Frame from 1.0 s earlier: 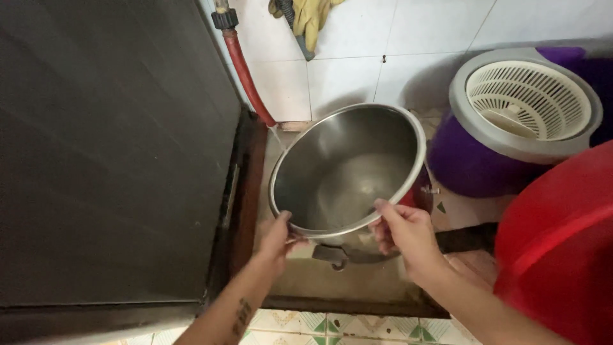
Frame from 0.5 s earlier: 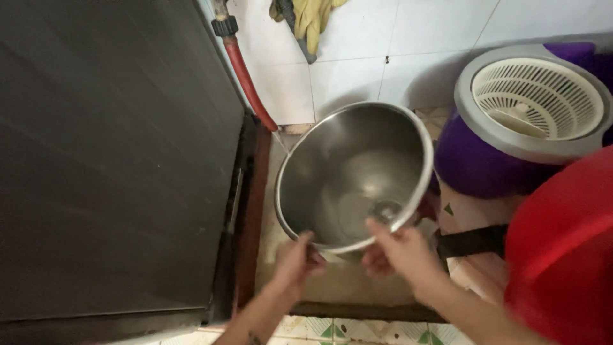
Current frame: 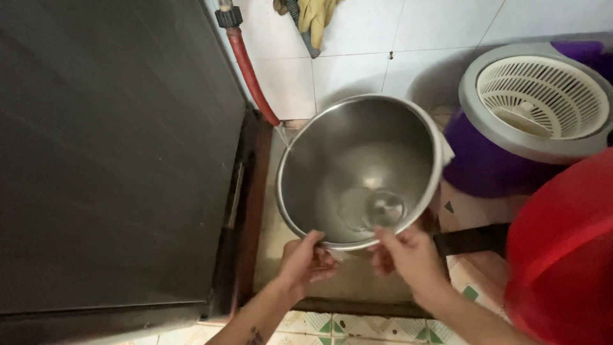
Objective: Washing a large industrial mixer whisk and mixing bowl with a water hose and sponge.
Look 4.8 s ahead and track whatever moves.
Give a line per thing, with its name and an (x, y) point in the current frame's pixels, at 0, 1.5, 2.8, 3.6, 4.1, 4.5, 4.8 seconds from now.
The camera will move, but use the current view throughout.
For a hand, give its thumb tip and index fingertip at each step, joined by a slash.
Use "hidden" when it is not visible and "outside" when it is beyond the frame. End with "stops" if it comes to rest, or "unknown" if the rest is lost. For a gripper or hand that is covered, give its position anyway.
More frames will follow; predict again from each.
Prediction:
large stainless steel mixing bowl: (360, 172) (361, 173) (335, 190) (349, 196) (343, 184) (343, 218) (345, 193)
right hand: (376, 229)/(374, 251) (381, 218)/(379, 233) (353, 122)/(361, 128) (431, 189)/(431, 196) (435, 157)/(426, 175) (421, 183)/(424, 201) (397, 220)/(397, 227)

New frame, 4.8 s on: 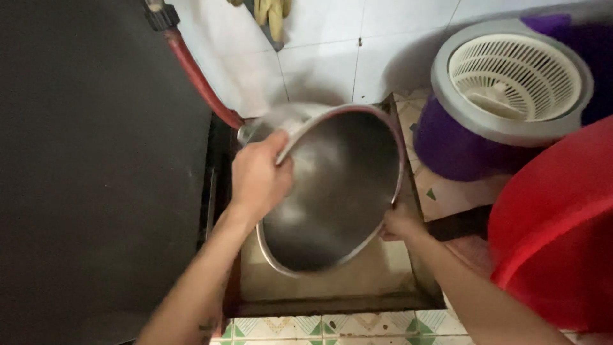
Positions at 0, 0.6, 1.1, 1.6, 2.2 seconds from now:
large stainless steel mixing bowl: (326, 187) (319, 150) (308, 168) (310, 235) (326, 260)
left hand: (287, 161)/(284, 151) (313, 221)/(313, 214) (294, 254)/(295, 248) (278, 338)/(282, 331) outside/(274, 344)
right hand: (382, 208)/(383, 215) (357, 196)/(350, 199) (373, 215)/(368, 216) (384, 243)/(390, 248) (386, 255)/(392, 265)

